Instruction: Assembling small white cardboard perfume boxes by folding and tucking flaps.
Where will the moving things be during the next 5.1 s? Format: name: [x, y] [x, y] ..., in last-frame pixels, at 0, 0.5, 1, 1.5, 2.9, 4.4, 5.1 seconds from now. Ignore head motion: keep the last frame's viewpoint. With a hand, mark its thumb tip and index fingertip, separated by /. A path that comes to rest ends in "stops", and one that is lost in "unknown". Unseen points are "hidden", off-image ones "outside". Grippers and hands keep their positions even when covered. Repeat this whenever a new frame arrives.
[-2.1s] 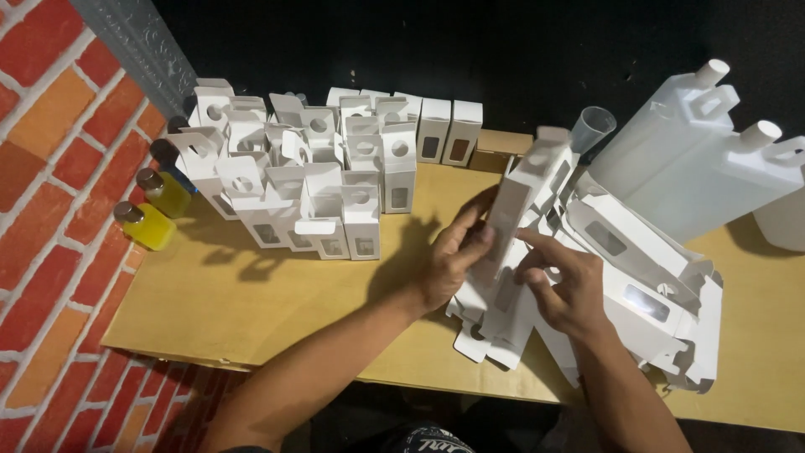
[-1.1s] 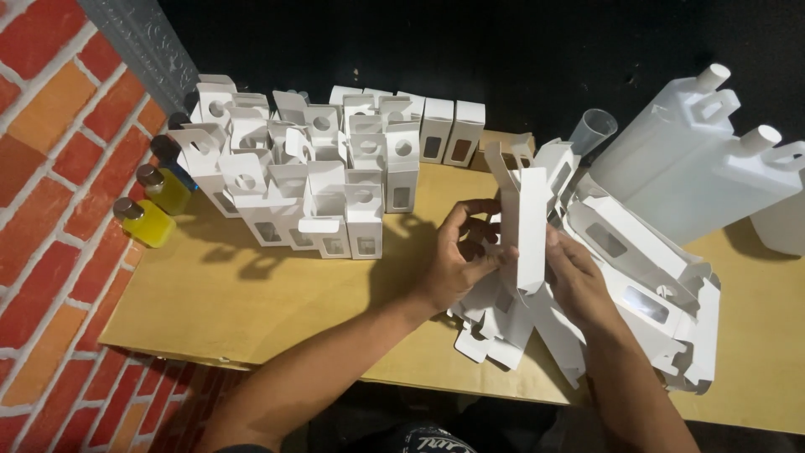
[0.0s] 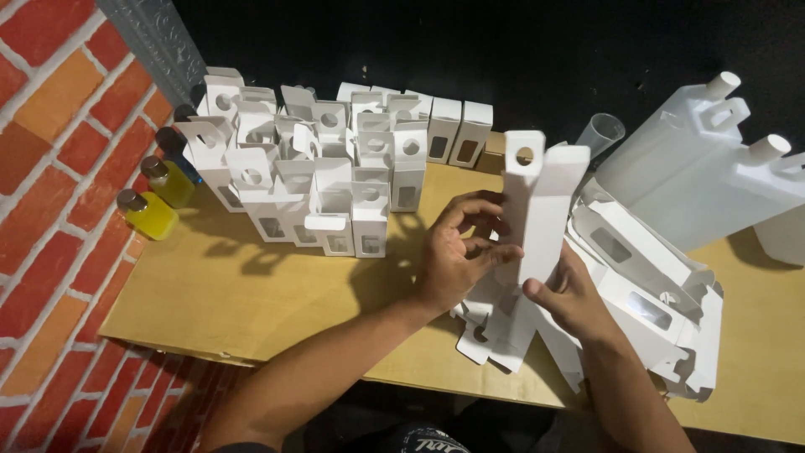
white cardboard perfume box with window: [538, 220] [544, 220] [523, 257] [514, 242] [537, 268] [537, 275] [528, 268]
left hand: [521, 251]/[496, 212] [522, 254]/[516, 216] [505, 247]/[514, 204] [521, 267]/[503, 216] [520, 279]/[526, 267] [493, 305]/[533, 244] [531, 324]/[522, 247]
right hand: [513, 279]/[514, 217] [521, 262]/[518, 245] [542, 286]/[516, 289] [523, 303]/[503, 254] [520, 290]/[559, 284] [550, 301]/[559, 296] [553, 302]/[558, 301]

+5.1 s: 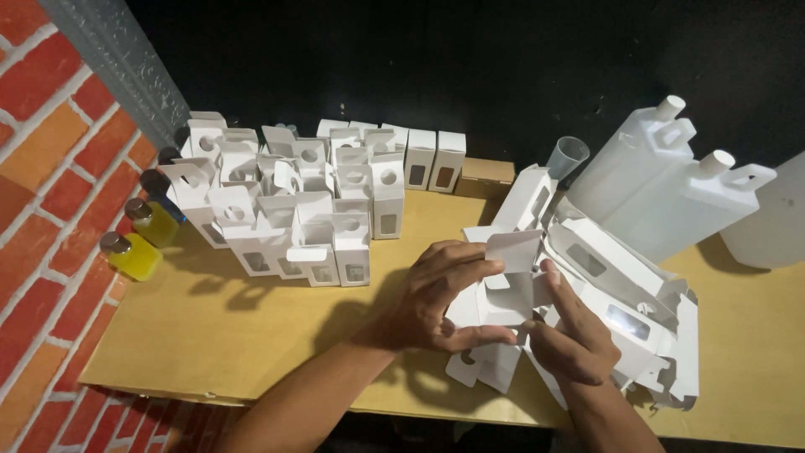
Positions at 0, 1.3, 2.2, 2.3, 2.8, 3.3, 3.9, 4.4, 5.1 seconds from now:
white cardboard perfume box with window: [506, 289] [521, 247] [513, 257] [518, 257] [518, 283] [515, 278] [508, 268] stops
left hand: [512, 344]/[496, 269] [502, 289]/[488, 221] [476, 284]/[508, 232] [488, 293]/[506, 241] [513, 299]/[523, 296] [501, 296]/[494, 284] [503, 288]/[516, 269] [502, 291]/[516, 269] [487, 280]/[511, 263]
right hand: [531, 321]/[537, 320] [560, 281]/[590, 269] [492, 279]/[514, 244] [494, 282]/[524, 243] [497, 313]/[519, 257] [492, 303]/[537, 260] [513, 294]/[522, 291] [516, 300]/[551, 286] [510, 295]/[531, 291]

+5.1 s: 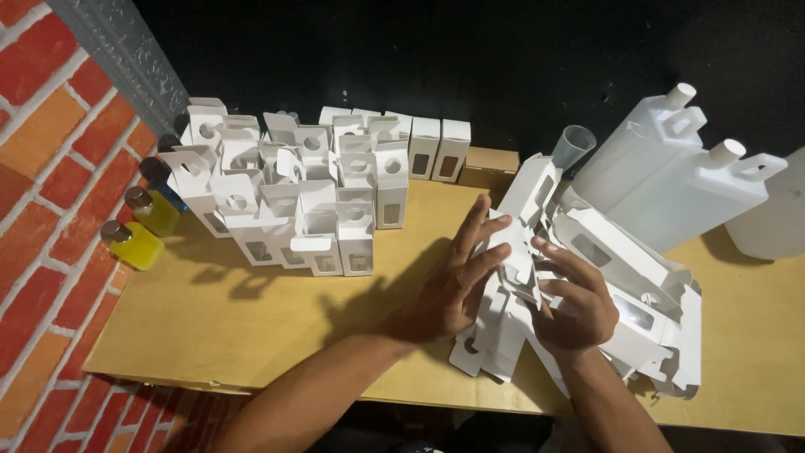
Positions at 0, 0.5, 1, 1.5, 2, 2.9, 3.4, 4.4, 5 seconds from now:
white cardboard perfume box with window: [516, 262] [528, 269] [524, 268] [523, 273] [520, 270] [517, 274] [514, 269] [506, 268] [489, 274]
left hand: [494, 269]/[520, 252] [510, 283]/[526, 290] [506, 277]/[506, 278] [509, 291]/[493, 281] [499, 265]/[527, 256] [494, 268]/[519, 257] [490, 269]/[518, 257] [531, 312]/[493, 232] [521, 296]/[481, 234]
right hand: [517, 284]/[538, 281] [526, 279]/[565, 279] [528, 285]/[566, 283] [531, 288]/[564, 287] [523, 294]/[526, 298] [523, 305]/[516, 320] [517, 311]/[556, 305] [499, 287]/[542, 245] [482, 290]/[513, 242]

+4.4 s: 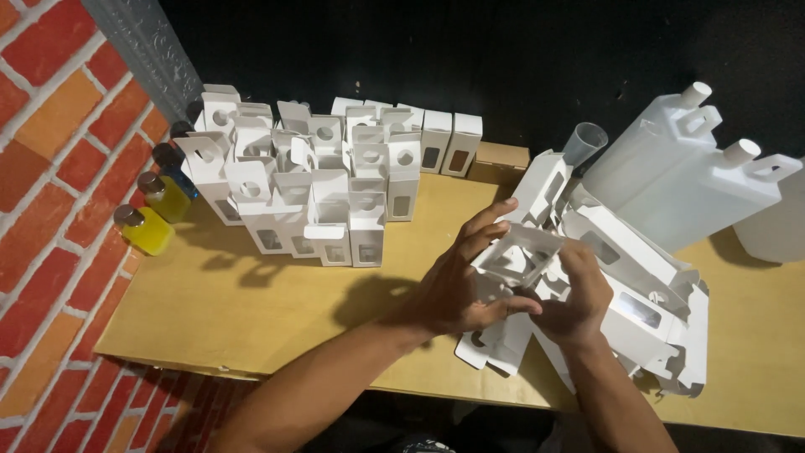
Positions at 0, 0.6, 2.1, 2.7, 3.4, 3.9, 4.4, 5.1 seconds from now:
white cardboard perfume box with window: [518, 262] [501, 267] [518, 234] [527, 235] [511, 240] [534, 230] [533, 238] [544, 240]
left hand: [543, 305]/[508, 224] [533, 289]/[495, 227] [485, 233]/[445, 169] [501, 252]/[465, 204] [499, 248]/[460, 197] [512, 255]/[479, 187] [497, 237]/[479, 228] [491, 238]/[505, 197]
right hand: [508, 281]/[553, 240] [492, 284]/[525, 236] [568, 271]/[621, 238] [599, 301]/[638, 214] [519, 297]/[639, 220] [562, 257]/[606, 220] [587, 258]/[621, 212] [593, 256]/[613, 214]

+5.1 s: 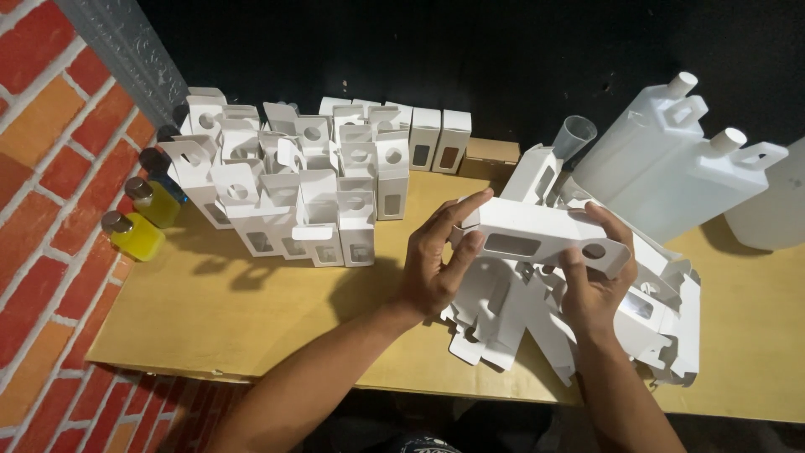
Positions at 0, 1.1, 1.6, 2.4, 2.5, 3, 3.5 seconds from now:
white cardboard perfume box with window: [531, 233] [519, 269] [517, 260] [532, 230] [536, 230] [536, 244] [536, 254]
left hand: [477, 233]/[490, 191] [466, 221]/[472, 208] [468, 211]/[486, 216] [491, 248]/[478, 190] [502, 264]/[481, 196] [508, 281]/[505, 263] [520, 288]/[509, 292]
right hand: [581, 247]/[600, 205] [513, 322]/[549, 322] [538, 303]/[579, 282] [593, 268]/[609, 234] [602, 252]/[609, 228] [582, 228]/[566, 205] [573, 226]/[550, 204]

